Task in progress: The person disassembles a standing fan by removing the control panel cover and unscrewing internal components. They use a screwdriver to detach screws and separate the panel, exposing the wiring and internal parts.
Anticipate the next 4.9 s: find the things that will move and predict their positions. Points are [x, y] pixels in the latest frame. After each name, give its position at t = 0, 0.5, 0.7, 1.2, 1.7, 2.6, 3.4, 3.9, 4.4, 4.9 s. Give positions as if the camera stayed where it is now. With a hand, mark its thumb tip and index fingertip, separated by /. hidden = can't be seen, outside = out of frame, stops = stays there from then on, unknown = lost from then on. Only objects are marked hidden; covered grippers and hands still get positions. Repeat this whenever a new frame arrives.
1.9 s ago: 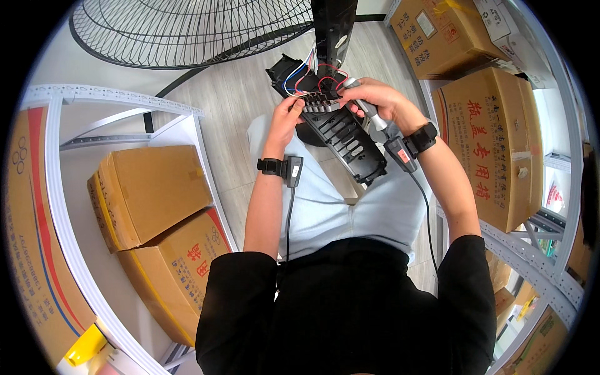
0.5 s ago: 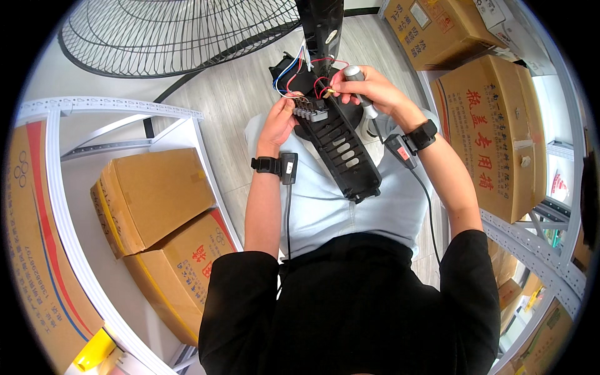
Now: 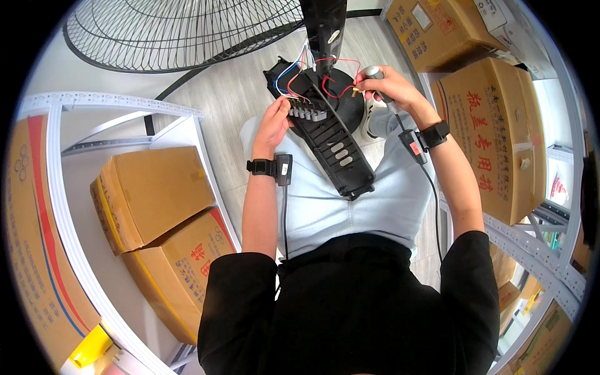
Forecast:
black plastic control panel cover: [323, 132] [323, 132] [323, 132] [303, 135] [286, 137] [361, 175] [516, 167] [535, 195] [527, 187] [524, 187]
gray-handled screwdriver: [386, 97] [360, 92] [339, 105] [346, 79] [327, 83] [402, 168] [496, 209] [515, 221] [509, 211] [520, 204]
push-button switch assembly: [307, 112] [309, 112] [308, 111] [304, 95] [310, 89] [305, 68] stops
left hand: [285, 100]/[295, 96] [287, 100]/[297, 98] [288, 99]/[300, 96] [284, 106]/[291, 103] [272, 121]/[272, 112] [305, 128]/[306, 116] [434, 106]/[426, 78] [380, 70]/[381, 62] [383, 73]/[382, 61] [367, 64]/[368, 49]
right hand: [359, 86]/[356, 85] [341, 105]/[342, 96] [324, 118]/[327, 97] [331, 87]/[334, 80] [323, 90]/[328, 80] [393, 188]/[391, 179] [485, 208]/[484, 202] [518, 206]/[516, 209] [512, 197]/[510, 200] [517, 200]/[519, 206]

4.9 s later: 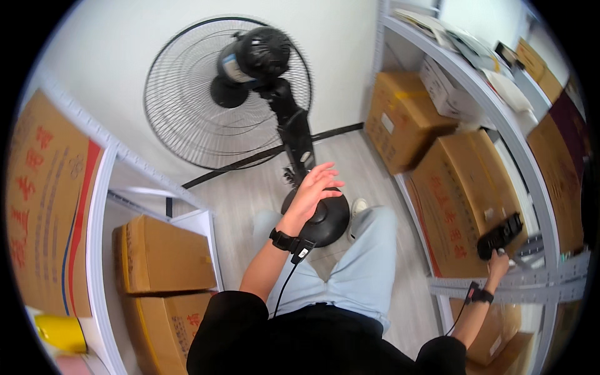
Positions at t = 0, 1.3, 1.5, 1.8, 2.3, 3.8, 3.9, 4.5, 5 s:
gray-handled screwdriver: [500, 252] [305, 107] [302, 109] [301, 109] [319, 114] [323, 100] [325, 101] [332, 107] [333, 102]
black standing fan: [291, 122] [304, 116] [299, 116] [298, 116] [309, 122] [314, 122] [316, 123] [319, 136] [317, 134]
left hand: [328, 174]/[331, 163] [315, 178]/[305, 163] [309, 172]/[297, 158] [308, 164]/[297, 155] [315, 167]/[305, 156] [333, 155]/[320, 164] [335, 156]/[322, 164] [300, 196]/[287, 176] unknown
right hand: [494, 250]/[500, 254] [284, 112]/[312, 86] [279, 113]/[308, 87] [284, 113]/[305, 90] [296, 121]/[317, 95] [302, 113]/[310, 87] [304, 114]/[311, 87] [313, 121]/[317, 93] [317, 114]/[319, 94]

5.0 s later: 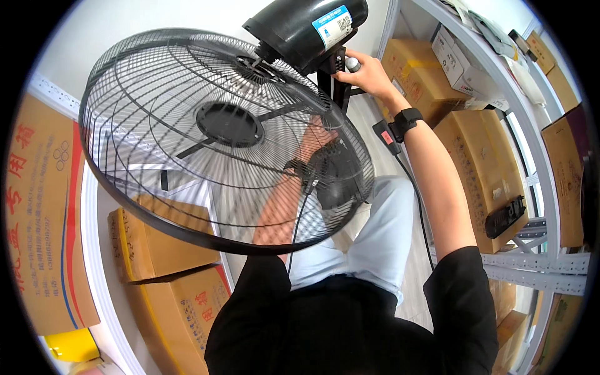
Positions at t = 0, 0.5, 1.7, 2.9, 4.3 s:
gray-handled screwdriver: [352, 64] [348, 62] hidden [454, 177] [438, 171]
black standing fan: [332, 97] [320, 98] [311, 111] [306, 82] [310, 72]
right hand: [335, 75]/[336, 54] [334, 72]/[329, 56] [359, 211]/[390, 201] [413, 167]/[479, 124] [398, 162]/[462, 118]

